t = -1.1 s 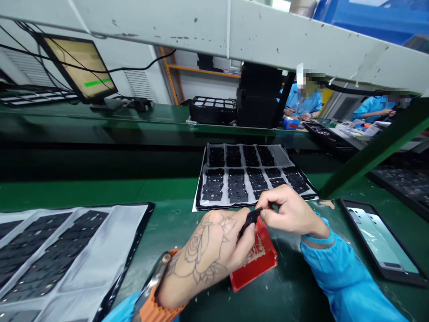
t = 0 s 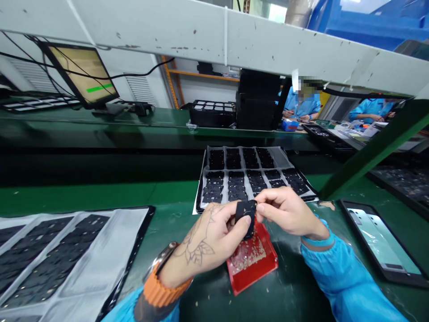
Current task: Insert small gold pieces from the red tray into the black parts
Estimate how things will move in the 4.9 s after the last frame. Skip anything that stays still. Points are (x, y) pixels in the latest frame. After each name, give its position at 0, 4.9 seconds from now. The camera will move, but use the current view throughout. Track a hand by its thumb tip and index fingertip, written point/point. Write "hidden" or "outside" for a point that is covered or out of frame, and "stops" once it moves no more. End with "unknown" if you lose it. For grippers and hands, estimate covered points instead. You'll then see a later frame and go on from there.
black plastic part: (245, 217) (203, 247)
left hand: (248, 215)/(254, 224) (196, 259)/(195, 262)

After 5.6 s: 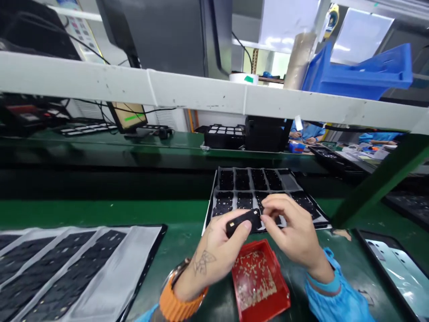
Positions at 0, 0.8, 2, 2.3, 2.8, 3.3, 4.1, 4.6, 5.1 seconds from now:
black plastic part: (243, 222) (239, 229) (240, 232) (236, 221) (238, 222) (239, 220) (249, 234) (250, 237) (250, 238)
left hand: (252, 221)/(255, 222) (247, 225)/(258, 219) (248, 227)/(257, 221) (244, 219)/(250, 218) (245, 221)/(252, 214) (247, 220)/(253, 213) (247, 239)/(259, 223) (250, 242)/(260, 229) (251, 243)/(260, 245)
right hand: (267, 215)/(261, 211) (266, 225)/(249, 225) (270, 229)/(254, 234) (270, 224)/(266, 222) (267, 230)/(252, 238) (272, 241)/(260, 251) (256, 247)/(239, 244) (256, 250)/(240, 245) (256, 254)/(241, 251)

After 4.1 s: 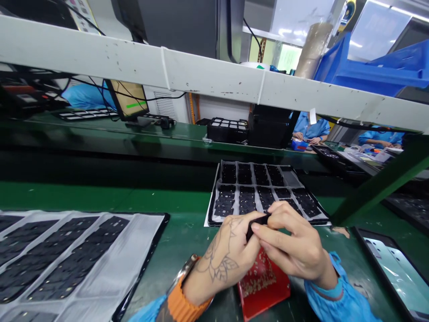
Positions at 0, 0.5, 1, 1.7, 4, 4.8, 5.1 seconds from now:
left hand: (254, 229)/(265, 216) (256, 233)/(266, 221) (258, 234)/(267, 236) (256, 236)/(268, 219) unknown
right hand: (266, 236)/(249, 233) (266, 240)/(251, 234) (266, 243)/(251, 240) (266, 242)/(248, 239) (286, 235)/(292, 248) (281, 219)/(279, 219) (271, 215)/(266, 215)

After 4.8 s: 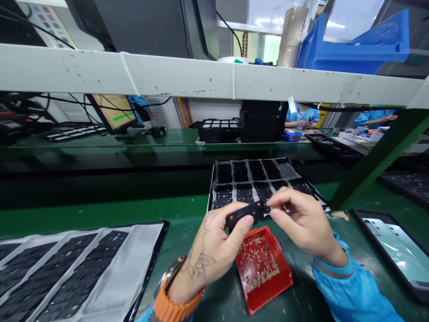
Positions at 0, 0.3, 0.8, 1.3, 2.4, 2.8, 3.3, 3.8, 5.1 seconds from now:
black plastic part: (247, 215) (247, 216) (247, 215) (256, 222) (250, 209) (250, 210) (246, 205) (234, 205) (245, 210)
left hand: (251, 215)/(253, 216) (252, 217)/(259, 215) (253, 215)/(259, 220) (260, 221)/(261, 234) (248, 207)/(251, 203) (243, 204)/(248, 207) (251, 203)/(248, 203) (239, 203)/(239, 210) (248, 213)/(243, 228)
right hand: (271, 211)/(268, 211) (260, 209)/(255, 209) (259, 209)/(253, 208) (265, 206)/(263, 215) (262, 196)/(258, 202) (260, 199)/(256, 204) (253, 200)/(251, 206) (253, 209)/(248, 213) (260, 225)/(265, 229)

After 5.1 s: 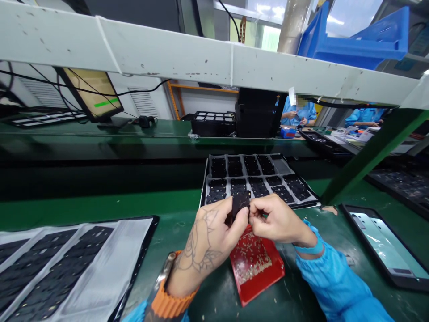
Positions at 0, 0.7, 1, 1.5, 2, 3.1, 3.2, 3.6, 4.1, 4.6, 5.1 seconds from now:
black plastic part: (240, 205) (234, 200) (237, 204) (243, 209) (243, 207) (248, 218) (248, 219) (249, 220) (239, 204) (246, 207) (247, 206)
left hand: (243, 207)/(238, 223) (237, 200)/(235, 216) (240, 202)/(239, 214) (246, 209)/(242, 223) (244, 211)/(245, 218) (248, 221)/(248, 231) (249, 221)/(248, 232) (249, 220)/(248, 233) (245, 203)/(247, 211) (239, 203)/(241, 194) (237, 203)/(241, 197)
right hand: (255, 220)/(260, 224) (252, 213)/(251, 225) (251, 215)/(253, 225) (256, 218)/(263, 223) (254, 206)/(248, 210) (262, 212)/(264, 217) (263, 214)/(266, 218) (262, 214)/(266, 218) (250, 215)/(258, 218) (256, 207)/(260, 210) (257, 206)/(256, 204)

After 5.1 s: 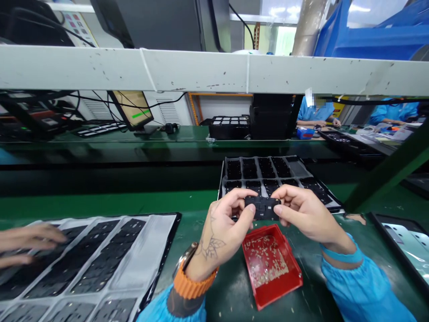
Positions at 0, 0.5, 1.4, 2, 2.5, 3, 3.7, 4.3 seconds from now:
black plastic part: (262, 207) (263, 208) (260, 213) (258, 217) (257, 219) (259, 220) (255, 220) (253, 212)
left hand: (253, 205)/(257, 198) (253, 206)/(257, 200) (255, 200)/(252, 211) (260, 216)/(260, 223) (256, 218)/(258, 226) (254, 207)/(255, 217) (253, 207)/(253, 218) (255, 203)/(252, 205)
right hand: (272, 208)/(272, 207) (275, 209)/(272, 208) (271, 211)/(271, 219) (271, 215)/(268, 220) (268, 217)/(268, 220) (271, 211)/(268, 220) (274, 225)/(274, 230) (265, 215)/(266, 218)

